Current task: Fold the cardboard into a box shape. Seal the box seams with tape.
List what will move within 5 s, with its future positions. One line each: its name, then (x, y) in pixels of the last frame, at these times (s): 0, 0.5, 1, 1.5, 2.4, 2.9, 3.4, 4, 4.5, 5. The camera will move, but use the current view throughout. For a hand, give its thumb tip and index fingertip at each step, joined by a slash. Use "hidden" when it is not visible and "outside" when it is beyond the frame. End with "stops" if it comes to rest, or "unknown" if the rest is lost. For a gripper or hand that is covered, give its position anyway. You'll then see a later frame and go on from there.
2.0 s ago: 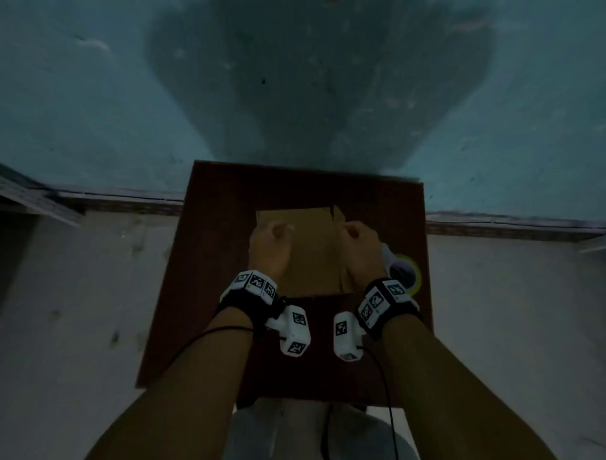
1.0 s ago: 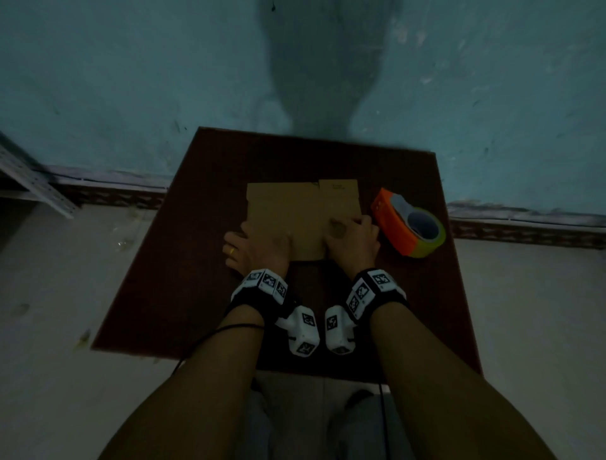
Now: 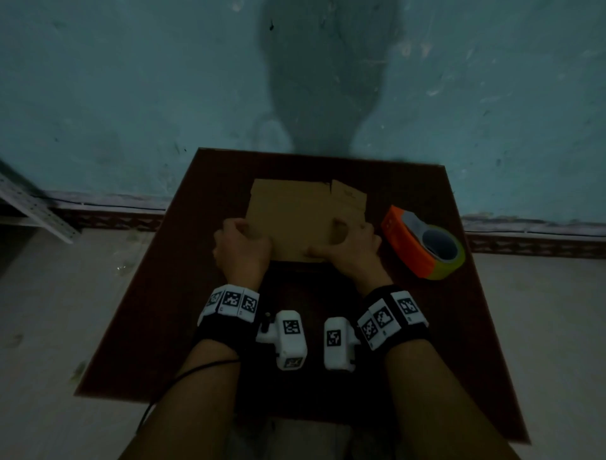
brown cardboard box: (303, 219) (314, 190) (329, 194) (311, 216) (308, 220) (310, 222) (307, 226) (302, 234) (308, 244) (311, 246)
orange tape dispenser with tape roll: (423, 244) (423, 244) (423, 244) (423, 244) (423, 244) (423, 244) (423, 244) (423, 244) (423, 244) (407, 229)
left hand: (263, 239)/(247, 220) (261, 191)/(243, 182) (265, 187)/(258, 176) (259, 188)/(249, 177) (268, 202)/(259, 154) (269, 188)/(254, 155) (273, 186)/(268, 192) (268, 198)/(259, 201) (272, 205)/(265, 211) (272, 204)/(266, 209)
right hand: (303, 248)/(335, 218) (320, 204)/(359, 167) (399, 179)/(381, 208) (365, 193)/(358, 210) (345, 190)/(342, 184) (342, 189)/(337, 201) (334, 200)/(355, 172) (326, 213)/(336, 188) (346, 214)/(358, 193) (400, 248)/(424, 232)

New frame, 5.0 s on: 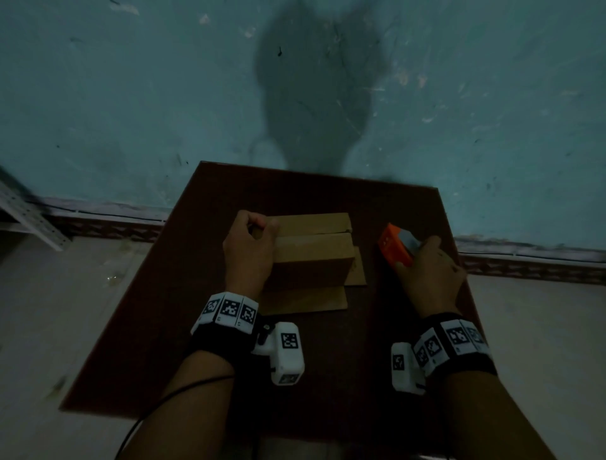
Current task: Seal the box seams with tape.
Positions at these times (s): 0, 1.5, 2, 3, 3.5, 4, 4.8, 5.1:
brown cardboard box: (311, 260) (296, 261) (300, 269) (296, 274) (292, 276) (290, 275) (298, 274) (301, 274)
orange tape dispenser with tape roll: (403, 247) (222, 188) (178, 204) (174, 229) (174, 233) (174, 234) (166, 238) (184, 235)
left hand: (274, 217)/(268, 222) (244, 198)/(275, 212) (252, 228)/(256, 226) (254, 247)/(262, 245) (251, 245)/(252, 240) (272, 278)/(276, 245) (297, 260)/(286, 238) (298, 259)/(283, 231)
right hand: (396, 265)/(420, 250) (296, 179)/(309, 191) (270, 188)/(294, 198) (249, 205)/(281, 207) (248, 205)/(282, 208) (248, 205)/(282, 208) (257, 202)/(287, 211) (262, 200)/(292, 212)

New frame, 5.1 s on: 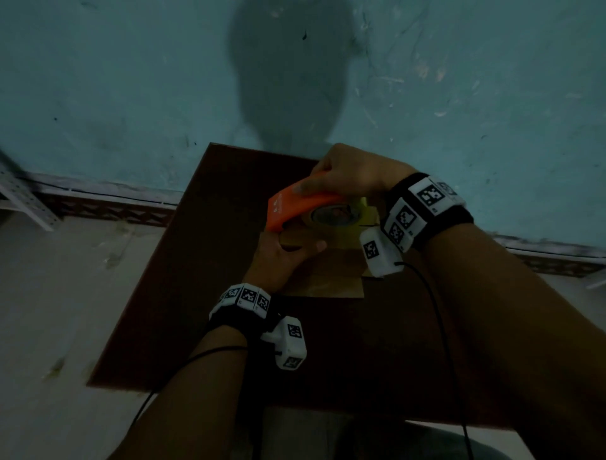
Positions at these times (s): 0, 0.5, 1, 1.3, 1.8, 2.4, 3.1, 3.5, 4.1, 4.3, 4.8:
brown cardboard box: (324, 258) (330, 245) (333, 244) (336, 245) (338, 245) (338, 244) (278, 219) (274, 212) stops
orange tape dispenser with tape roll: (316, 208) (412, 197) (419, 204) (425, 202) (449, 206) (440, 216) (375, 240) (367, 246) (369, 254) stops
left hand: (323, 243)/(305, 216) (320, 240)/(286, 195) (321, 240)/(301, 193) (326, 232)/(305, 198) (326, 233)/(305, 199) (330, 233)/(308, 198) (321, 211)/(302, 188) (320, 210)/(306, 184) (329, 216)/(307, 184) (332, 221)/(307, 185) (323, 219)/(308, 188)
right hand: (294, 184)/(319, 197) (392, 173)/(404, 184) (401, 187)/(407, 194) (408, 184)/(412, 192) (432, 187)/(434, 195) (421, 202)/(423, 204) (356, 218)/(354, 224) (349, 226)/(349, 230) (349, 233)/(345, 235) (350, 237)/(349, 244) (338, 229)/(343, 243)

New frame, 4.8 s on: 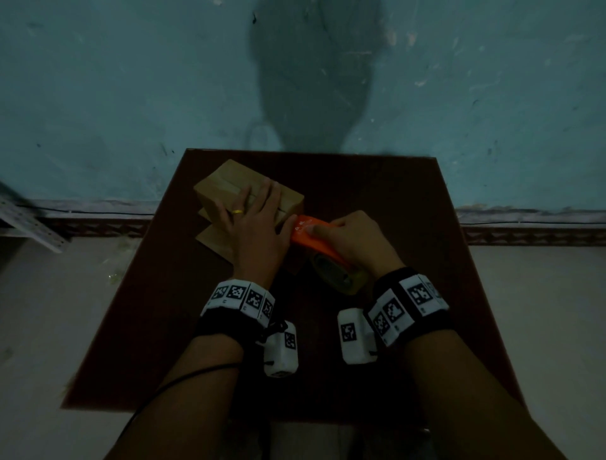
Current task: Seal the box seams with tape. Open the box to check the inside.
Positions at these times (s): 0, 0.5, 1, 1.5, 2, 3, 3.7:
brown cardboard box: (244, 211) (247, 210) (259, 211) (261, 210) (273, 220) (302, 180) (294, 206)
orange tape dispenser with tape roll: (328, 251) (335, 246) (377, 225) (395, 243) stops
left hand: (294, 215)/(276, 183) (294, 220)/(275, 182) (288, 203)/(263, 172) (254, 194)/(189, 176) (263, 207)/(213, 180) (243, 198)/(244, 193) (241, 185)/(246, 199)
right hand: (308, 224)/(318, 238) (325, 214)/(341, 234) (372, 229)/(394, 219) (304, 215)/(318, 209) (308, 215)/(312, 204) (329, 227)/(348, 191) (346, 188)/(336, 202)

